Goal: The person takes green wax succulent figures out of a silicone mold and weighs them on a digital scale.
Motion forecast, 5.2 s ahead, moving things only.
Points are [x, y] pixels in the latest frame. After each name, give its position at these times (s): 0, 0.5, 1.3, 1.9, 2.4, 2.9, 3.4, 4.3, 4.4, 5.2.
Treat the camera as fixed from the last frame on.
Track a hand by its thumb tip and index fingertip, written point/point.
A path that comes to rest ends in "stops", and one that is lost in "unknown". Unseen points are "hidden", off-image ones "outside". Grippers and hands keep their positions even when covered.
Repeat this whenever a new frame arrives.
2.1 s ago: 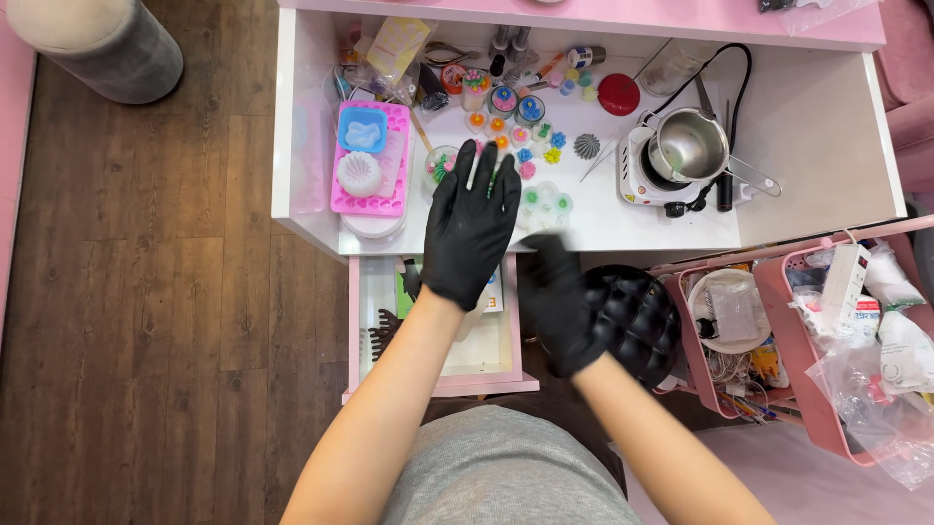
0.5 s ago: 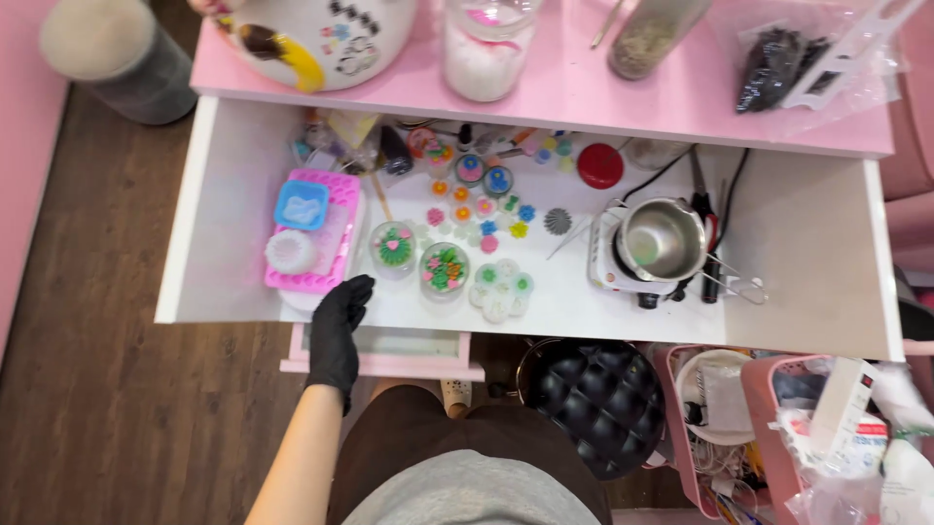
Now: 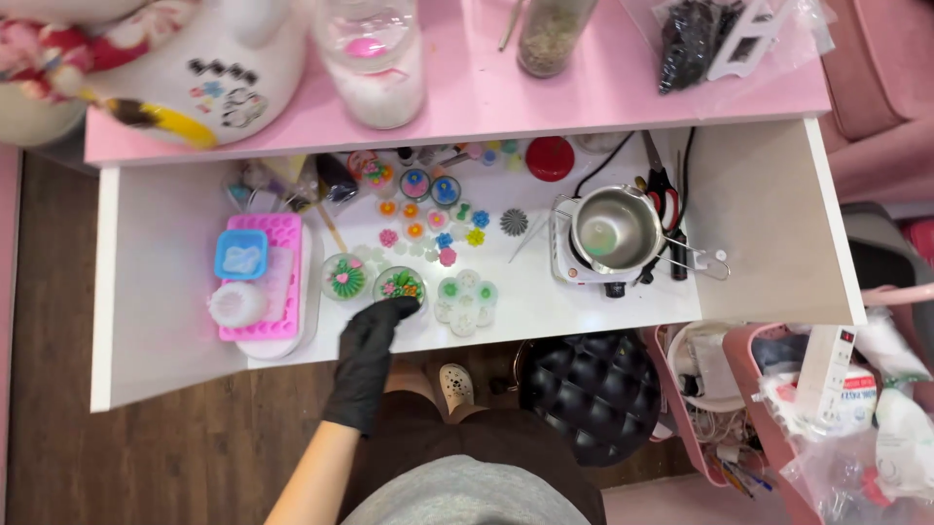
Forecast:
steel melting pot with wire handle: [614, 229] [614, 229] [591, 204] [499, 221] stops
gray ribbed wax succulent: [514, 222] [514, 222] [514, 222] [514, 222] [477, 222] [487, 231] [539, 235] [529, 241] [533, 235] [433, 252]
left hand: [391, 311]/[410, 302] [506, 284]/[508, 279] [409, 351]/[414, 340] [399, 349]/[404, 351] [343, 330]/[346, 322] [488, 348]/[492, 347] [597, 370]/[601, 362] [516, 356]/[520, 348] [503, 349]/[512, 339] [436, 351]/[437, 334]
right hand: [735, 522]/[732, 497] outside/[805, 483] [634, 245]/[644, 216] [511, 258]/[518, 234] [476, 239]/[477, 211] [482, 263]/[488, 226] [555, 272]/[556, 246] [530, 268]/[530, 235] [535, 268]/[537, 230] [452, 271]/[453, 253]

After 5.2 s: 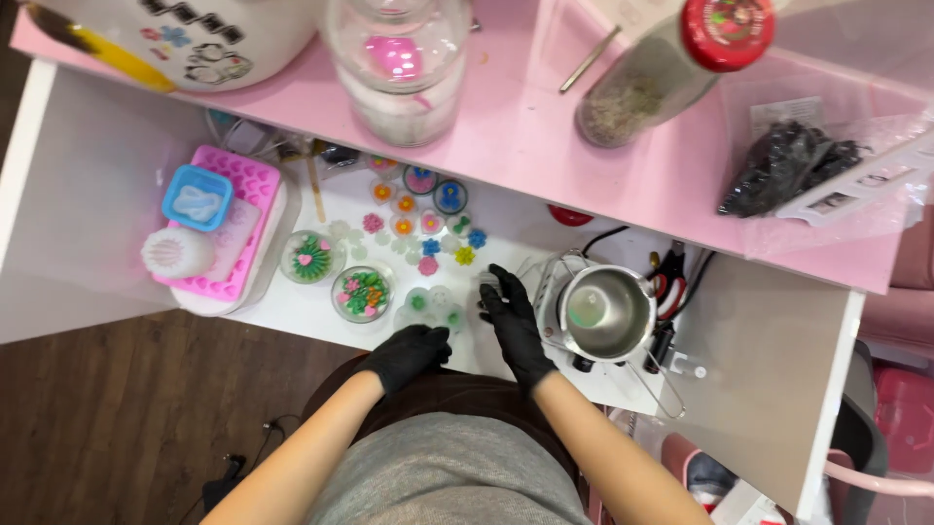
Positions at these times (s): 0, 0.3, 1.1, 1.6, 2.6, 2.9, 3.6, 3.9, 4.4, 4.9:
gray ribbed wax succulent: [487, 287] [497, 251] [469, 243] stops
translucent flower-shaped silicone mold: [429, 311] [429, 311] [444, 343] [475, 303] [464, 333] [468, 346] [471, 316] [447, 304] [428, 309] [430, 319]
green wax rosette succulent: [419, 302] [419, 302] [459, 322] [485, 277] [483, 299] [500, 302] [503, 355] [503, 355] [503, 355] [495, 351]
green ribbed wax succulent: [454, 318] [454, 318] [456, 368] [505, 331] [491, 361] [498, 369] [497, 337] [468, 313] [450, 320] [454, 328]
left hand: [443, 357]/[449, 338] [417, 340]/[403, 329] [441, 310]/[425, 299] [465, 265]/[474, 257] [472, 278]/[470, 277] [480, 290]/[481, 287] [460, 270]/[457, 277] [428, 273]/[424, 270] [405, 274]/[392, 282] [410, 281]/[413, 287]
right hand: [491, 289]/[498, 266] [504, 261]/[521, 236] [463, 337]/[472, 312] [526, 272]/[510, 258] [507, 306]/[507, 279] [497, 313]/[508, 280] [511, 311]/[513, 286] [590, 343]/[573, 321] [507, 365]/[507, 334] [510, 351]/[505, 343]

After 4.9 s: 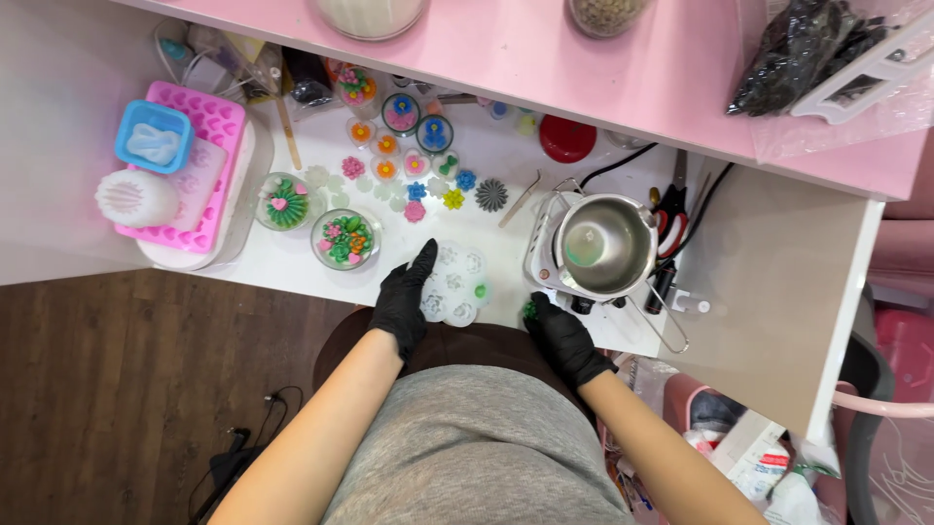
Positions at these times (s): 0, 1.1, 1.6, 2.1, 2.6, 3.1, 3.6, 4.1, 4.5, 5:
translucent flower-shaped silicone mold: [454, 284] [508, 269] [514, 270] [518, 261] [543, 262] [541, 256] [530, 249] [524, 251] [514, 262] [489, 251]
green wax rosette succulent: [528, 309] [596, 247] stops
green ribbed wax succulent: [480, 290] [531, 276] [548, 283] [543, 279] [528, 282] [515, 276] [505, 268] [494, 268] [494, 275] [469, 284]
left hand: [432, 246]/[432, 253] [507, 281]/[495, 236] [522, 280]/[511, 238] [512, 270]/[454, 208] [557, 303]/[526, 238] [547, 284]/[520, 242] [526, 272]/[507, 232] [512, 265]/[503, 234] [488, 261]/[495, 241] [448, 254]/[456, 240]
right hand: [531, 311]/[524, 304] [545, 286]/[543, 259] [561, 283]/[546, 267] [576, 278]/[565, 264] [561, 293]/[558, 267] [551, 292]/[549, 276] [534, 278]/[530, 264] [524, 282]/[522, 264] [518, 284]/[521, 264] [510, 266]/[506, 259]

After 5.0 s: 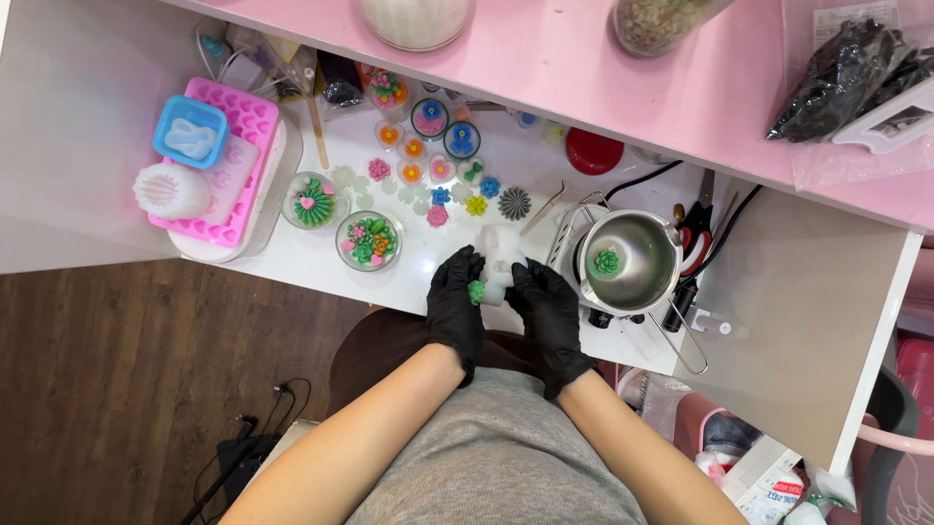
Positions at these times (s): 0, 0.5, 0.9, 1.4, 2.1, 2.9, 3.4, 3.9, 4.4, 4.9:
translucent flower-shaped silicone mold: [499, 258] [479, 249] stops
green ribbed wax succulent: [476, 292] [488, 271] [554, 290] [589, 279] [617, 247] stops
small green wax piece: [468, 175] [468, 175] [468, 175] [468, 175] [468, 175] [452, 206] [443, 223] [431, 288] [425, 299] [494, 285]
small green wax piece: [476, 166] [476, 166] [476, 166] [476, 166] [476, 166] hidden hidden [473, 185] [504, 202] [546, 224]
left hand: [458, 260]/[466, 248] [469, 260]/[487, 242] [544, 274]/[536, 225] [489, 268]/[507, 236] [433, 303]/[445, 288] [398, 290]/[412, 277] [440, 222]/[456, 212] [429, 267]/[445, 259] [427, 275]/[450, 270] [449, 245]/[466, 234]
right hand: [518, 276]/[514, 269] [513, 285]/[522, 261] [531, 314]/[566, 260] [576, 297]/[603, 259] [492, 203]/[504, 181] [466, 189]/[486, 191] [471, 222]/[477, 215] [479, 191]/[481, 179] [486, 196]/[493, 194] [489, 243]/[477, 238]

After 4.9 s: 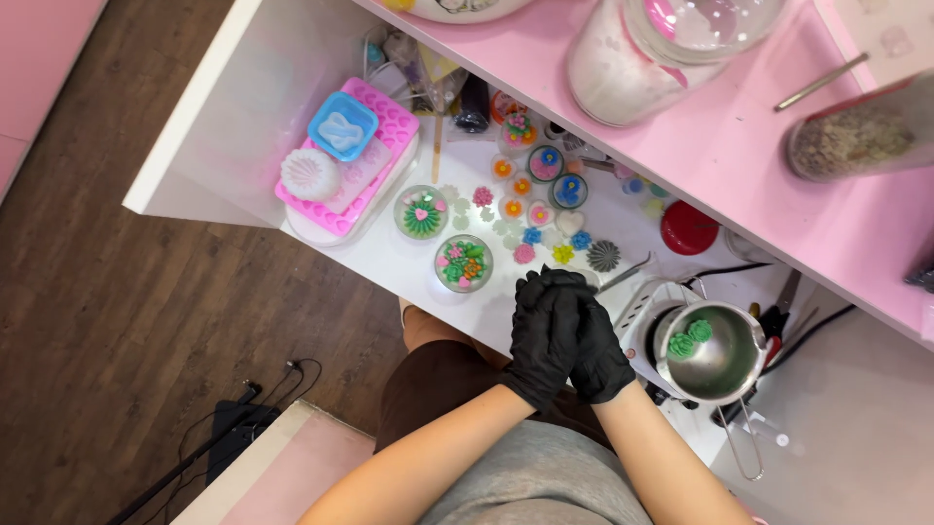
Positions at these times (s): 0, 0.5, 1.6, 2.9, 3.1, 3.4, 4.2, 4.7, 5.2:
steel melting pot with wire handle: [711, 351] [711, 351] [711, 351] [711, 351] [711, 351] [711, 351] [629, 385] [202, 394] [11, 440]
green wax rosette succulent: [682, 346] [682, 346] [682, 346] [682, 346] [682, 346] [682, 346] [599, 364] [221, 397] [80, 429]
green ribbed wax succulent: [699, 331] [699, 331] [699, 331] [699, 331] [699, 331] [699, 331] [625, 339] [218, 359] [83, 389]
small green wax piece: [586, 345] [731, 360] hidden hidden hidden hidden hidden hidden hidden
small green wax piece: [659, 302] [726, 351] hidden hidden hidden hidden hidden hidden hidden
glass cactus candle with pink hearts: [422, 213] [422, 213] [436, 232] [467, 173] [469, 164] [488, 163] [519, 210] [519, 210] hidden
left hand: [560, 296]/[574, 290] [525, 333]/[539, 327] [431, 215]/[436, 191] [464, 203]/[479, 136] [470, 182]/[481, 137] [486, 199]/[497, 119] [491, 321]/[505, 286] [168, 426]/[227, 399] [107, 441]/[136, 415]
right hand: [574, 299]/[560, 290] [697, 344]/[705, 324] [687, 351]/[678, 327] [660, 377]/[664, 352] [697, 405]/[698, 382] [763, 447]/[834, 424] [679, 469]/[700, 453] [301, 469]/[301, 399] [154, 484]/[81, 420]

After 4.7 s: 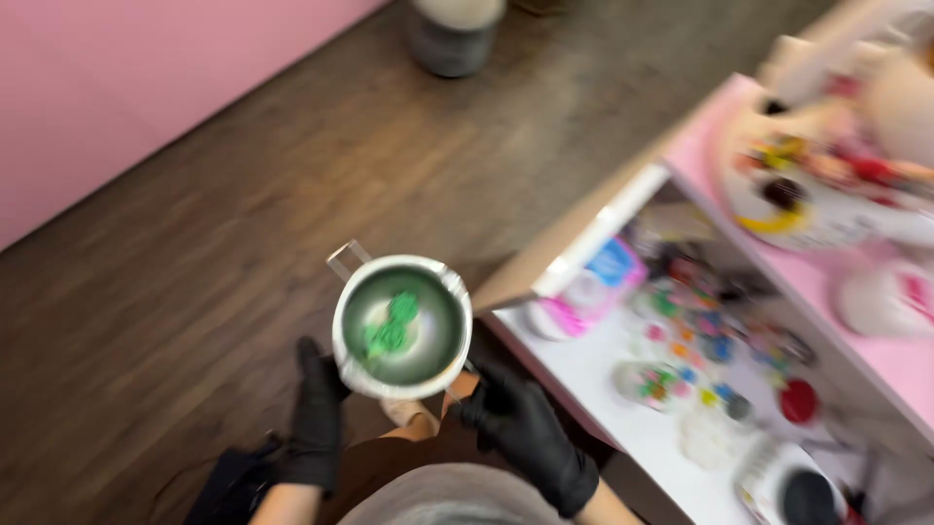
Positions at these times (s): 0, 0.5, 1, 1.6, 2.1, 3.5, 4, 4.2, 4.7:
steel melting pot with wire handle: [403, 327] [254, 304] [227, 307] [245, 308] [302, 284] [322, 244] [319, 240] [316, 238] [301, 240]
green wax rosette succulent: [388, 337] [271, 319] [233, 317] [238, 309] [290, 287] [311, 244] [308, 241] [306, 239] [291, 243]
green ribbed wax succulent: [403, 306] [282, 290] [225, 292] [247, 285] [301, 265] [318, 223] [315, 221] [313, 218] [298, 222]
left hand: [323, 346]/[360, 343] [319, 334]/[331, 325] [270, 359]/[284, 347] [285, 373]/[285, 368] [335, 348]/[330, 342] [362, 314]/[348, 300] [358, 307]/[342, 295] [357, 305]/[343, 294] [350, 306]/[337, 297]
right hand: [461, 413]/[465, 361] [339, 383]/[315, 310] [385, 251]/[364, 201] [410, 229]/[387, 197] [453, 279]/[433, 243] [452, 298]/[426, 273] [454, 300]/[425, 268] [450, 296]/[422, 268] [447, 293]/[418, 266]

